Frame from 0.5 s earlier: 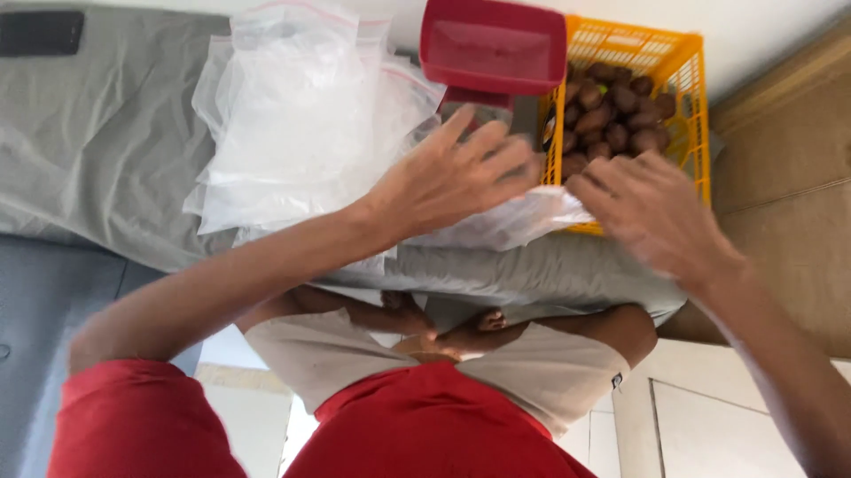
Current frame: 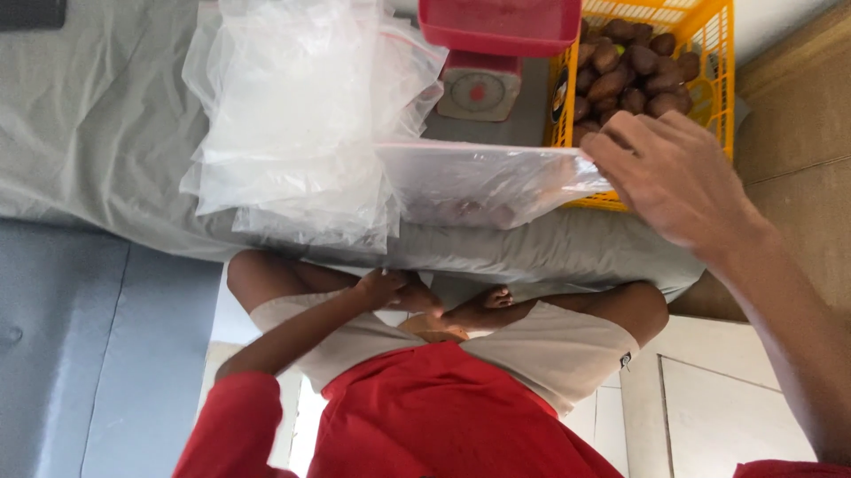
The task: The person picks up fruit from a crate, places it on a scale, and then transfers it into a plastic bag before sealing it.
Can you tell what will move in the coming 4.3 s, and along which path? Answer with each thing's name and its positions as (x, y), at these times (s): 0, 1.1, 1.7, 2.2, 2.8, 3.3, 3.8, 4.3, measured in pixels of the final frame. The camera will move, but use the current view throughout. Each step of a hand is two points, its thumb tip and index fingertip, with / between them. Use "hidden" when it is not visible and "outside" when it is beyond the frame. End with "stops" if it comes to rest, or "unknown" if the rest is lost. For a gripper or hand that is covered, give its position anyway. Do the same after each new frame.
clear zip bag with fruit: (481, 183) (503, 206) (499, 204) (501, 206) (503, 208) (511, 206) (510, 204) (497, 195)
left hand: (394, 311)/(410, 289) (491, 158)/(495, 163) (490, 155)/(495, 164) (485, 164)/(499, 172) (484, 169)/(495, 172) (477, 161)/(490, 163) (434, 169)/(405, 157) (408, 149)/(388, 163)
right hand: (595, 151)/(591, 153) (582, 172)/(599, 178) (584, 173)/(603, 184) (599, 185)/(618, 193) (615, 187)/(643, 192) (636, 180)/(672, 199) (638, 189)/(676, 201) (559, 224)/(583, 147)

